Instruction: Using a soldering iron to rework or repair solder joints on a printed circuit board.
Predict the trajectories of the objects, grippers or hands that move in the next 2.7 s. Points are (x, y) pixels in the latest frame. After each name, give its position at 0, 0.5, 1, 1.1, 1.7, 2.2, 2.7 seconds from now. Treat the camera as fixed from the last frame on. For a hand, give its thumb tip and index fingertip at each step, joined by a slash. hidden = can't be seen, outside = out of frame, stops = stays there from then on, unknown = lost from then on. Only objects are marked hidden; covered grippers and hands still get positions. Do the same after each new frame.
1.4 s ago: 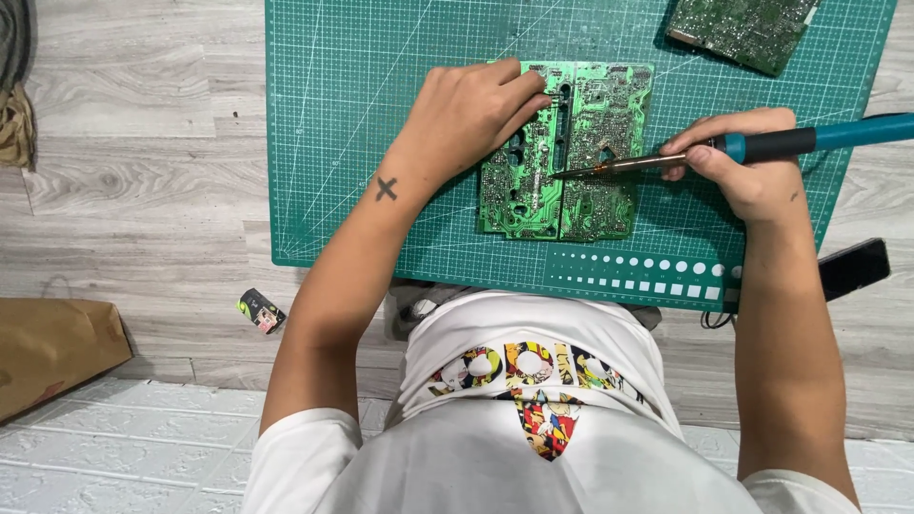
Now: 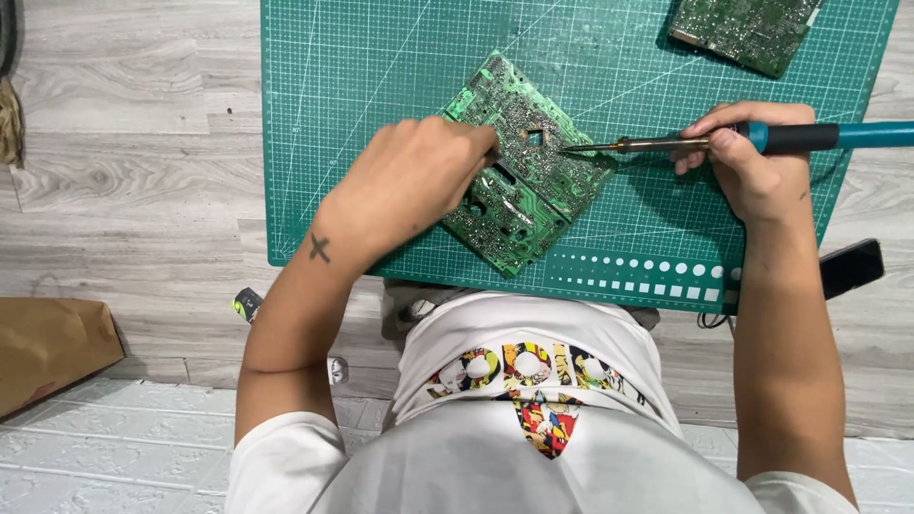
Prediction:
bright green circuit board with cutouts: (511, 164) (524, 138) (526, 90) (518, 93) stops
soldering iron with teal and black handle: (750, 140) (754, 138) (759, 135) (760, 134) (772, 131) stops
left hand: (477, 148)/(459, 166) (520, 124)/(494, 114) (511, 97)/(518, 79) (512, 102)/(524, 84) (515, 123)/(519, 107) (508, 132)/(498, 121) (498, 121)/(505, 120)
right hand: (704, 135)/(688, 133) (710, 133)/(692, 132) (717, 122)/(697, 122) (717, 122)/(697, 122) (735, 117)/(712, 118) stops

